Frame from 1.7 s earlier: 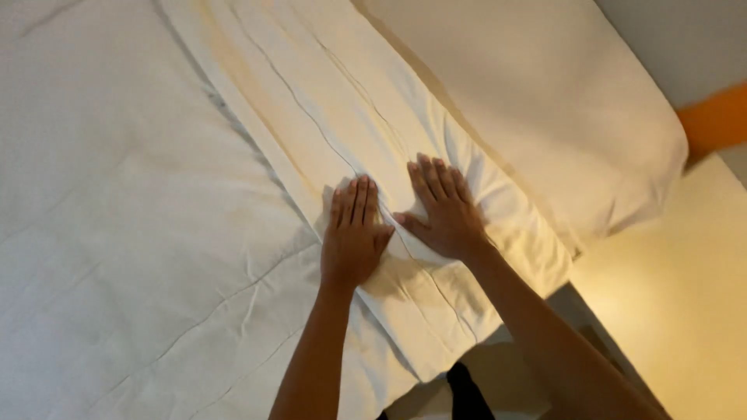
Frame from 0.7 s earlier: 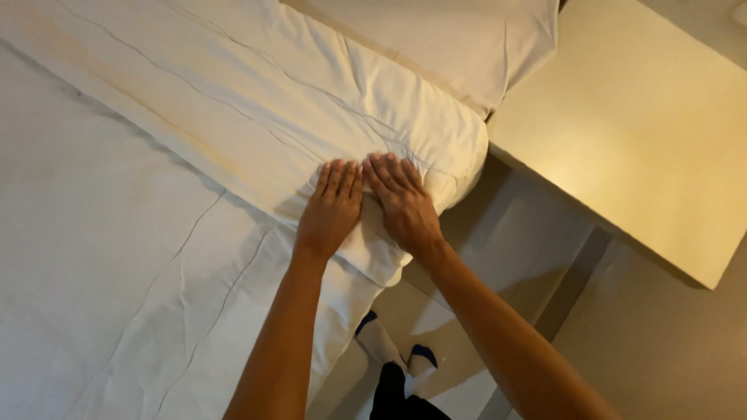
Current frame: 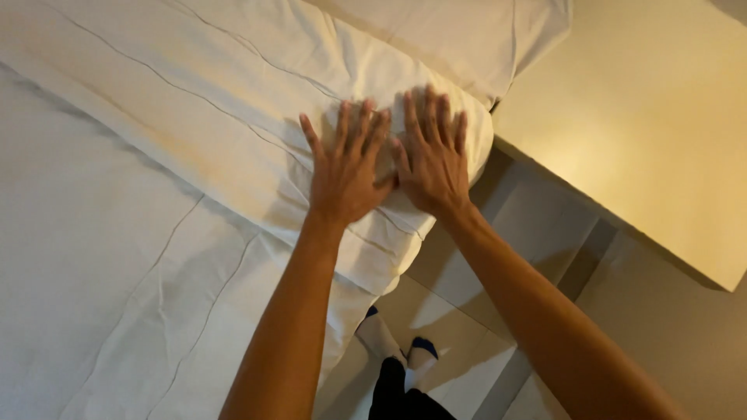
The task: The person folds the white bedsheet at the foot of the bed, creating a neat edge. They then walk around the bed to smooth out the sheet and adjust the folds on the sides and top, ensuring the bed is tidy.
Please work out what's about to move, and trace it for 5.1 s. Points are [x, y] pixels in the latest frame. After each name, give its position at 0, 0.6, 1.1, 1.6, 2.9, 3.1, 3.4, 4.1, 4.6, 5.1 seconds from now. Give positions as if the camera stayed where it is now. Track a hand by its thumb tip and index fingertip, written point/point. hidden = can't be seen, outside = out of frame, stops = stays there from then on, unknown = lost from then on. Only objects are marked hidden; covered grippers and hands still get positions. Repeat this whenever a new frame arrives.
white bedsheet: [187, 187] [108, 193] outside stops
left hand: [403, 184]/[387, 116] [405, 199]/[391, 147] [436, 263]/[423, 232] [407, 291]/[385, 230] unknown
right hand: [394, 146]/[412, 95] [397, 175]/[412, 120] [444, 291]/[453, 232] [454, 258]/[482, 192] outside unknown

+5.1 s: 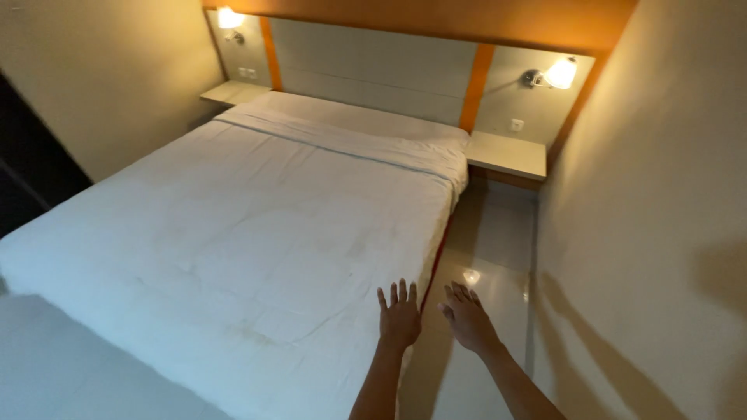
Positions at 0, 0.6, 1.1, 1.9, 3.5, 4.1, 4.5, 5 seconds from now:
left hand: [417, 315]/[410, 283] [262, 356]/[254, 326] [177, 359]/[168, 329] [21, 313]/[4, 291] [0, 259]/[8, 240] outside outside outside
right hand: [440, 304]/[447, 284] [291, 333]/[300, 310] [198, 331]/[210, 308] [38, 289]/[52, 272] outside outside outside outside

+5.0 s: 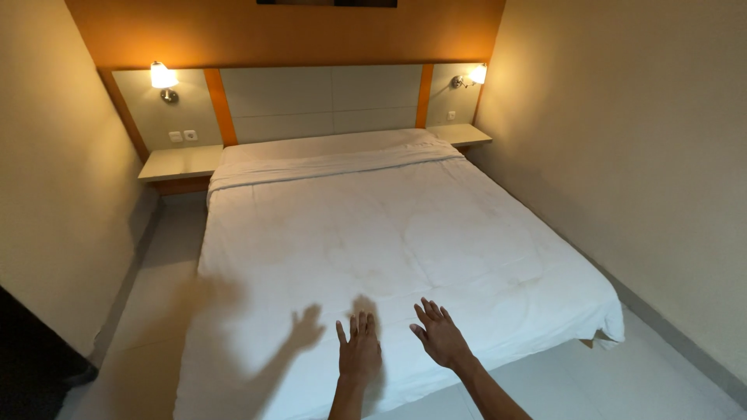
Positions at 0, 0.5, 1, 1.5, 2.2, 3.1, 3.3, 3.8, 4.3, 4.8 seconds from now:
left hand: [377, 342]/[369, 314] [374, 342]/[368, 314] [316, 338]/[311, 311] [253, 348]/[244, 322] [186, 332]/[175, 308] [186, 283]/[190, 264] [198, 261]/[202, 244] [203, 209]/[207, 195] [208, 194]/[212, 182] [229, 189]/[235, 182]
right hand: [412, 325]/[417, 305] [413, 323]/[419, 304] [356, 321]/[363, 302] [283, 318]/[291, 300] [203, 296]/[211, 280] [205, 258]/[221, 251] [211, 238]/[225, 232] [225, 191]/[238, 187] [230, 183]/[242, 181] [244, 187]/[256, 187]

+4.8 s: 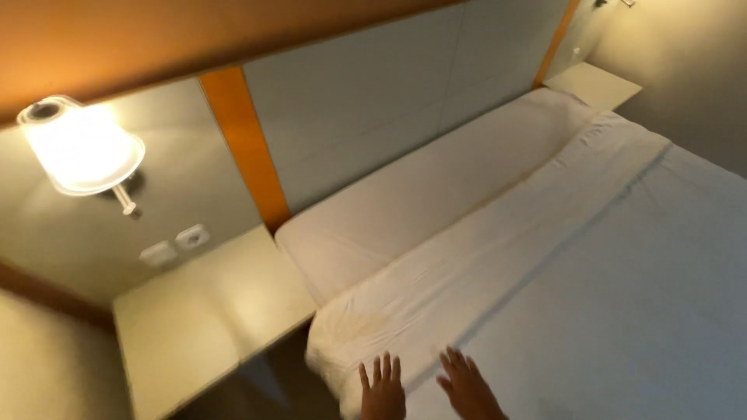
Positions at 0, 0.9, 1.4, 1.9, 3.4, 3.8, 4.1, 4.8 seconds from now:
white bedsheet: [595, 297] [517, 329] [535, 348] [548, 364] [535, 335] [560, 344] [595, 376] outside
left hand: [398, 386]/[394, 356] [417, 329]/[406, 307] [434, 337]/[425, 313] [447, 347]/[440, 323] [421, 315]/[403, 300] [425, 347]/[403, 334] [448, 382]/[422, 368] outside
right hand: [437, 374]/[443, 354] [419, 330]/[420, 303] [437, 338]/[441, 313] [449, 347]/[458, 322] [424, 315]/[422, 291] [433, 352]/[432, 326] [458, 385]/[454, 357] outside

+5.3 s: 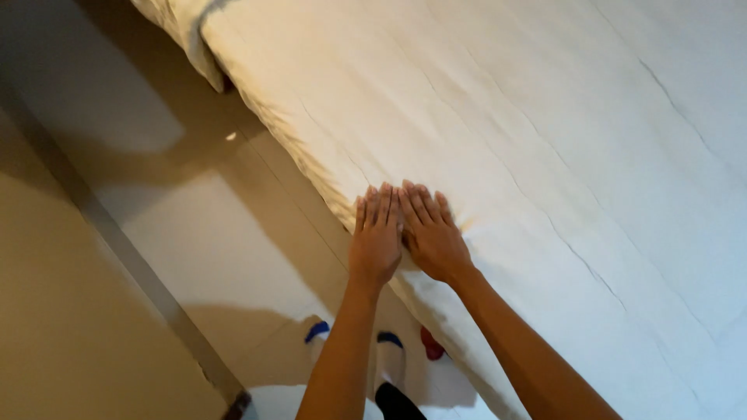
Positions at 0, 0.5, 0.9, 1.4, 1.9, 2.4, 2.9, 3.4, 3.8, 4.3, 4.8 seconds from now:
white bedsheet: [537, 157] [622, 233] [629, 267] [496, 81] stops
left hand: [399, 223]/[393, 191] [463, 300]/[471, 261] [483, 390]/[486, 355] outside outside outside outside outside outside outside outside
right hand: [403, 230]/[403, 192] [474, 309]/[480, 265] [497, 416]/[504, 366] outside outside outside outside outside outside outside outside

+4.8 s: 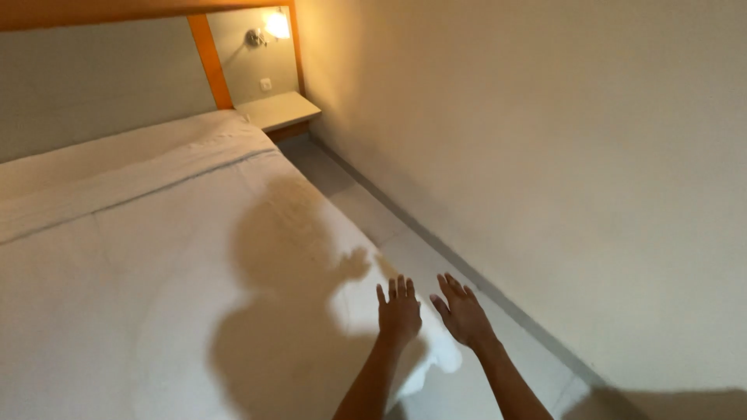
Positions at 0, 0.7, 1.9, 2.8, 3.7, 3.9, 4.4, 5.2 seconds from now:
white bedsheet: [175, 286] [175, 286] [175, 286] [175, 286] [251, 181] [255, 181] [250, 187] [248, 190]
left hand: [418, 301]/[407, 276] [451, 235]/[437, 216] [367, 155]/[352, 152] [299, 170]/[284, 167] [286, 163]/[275, 160] [290, 169]/[273, 165] [288, 175]/[277, 171] [284, 177]/[270, 172]
right hand: [433, 292]/[441, 271] [473, 217]/[470, 213] [369, 132]/[361, 127] [298, 163]/[285, 154] [285, 159]/[277, 154] [288, 165]/[277, 155] [288, 170]/[278, 165] [287, 171]/[275, 162]

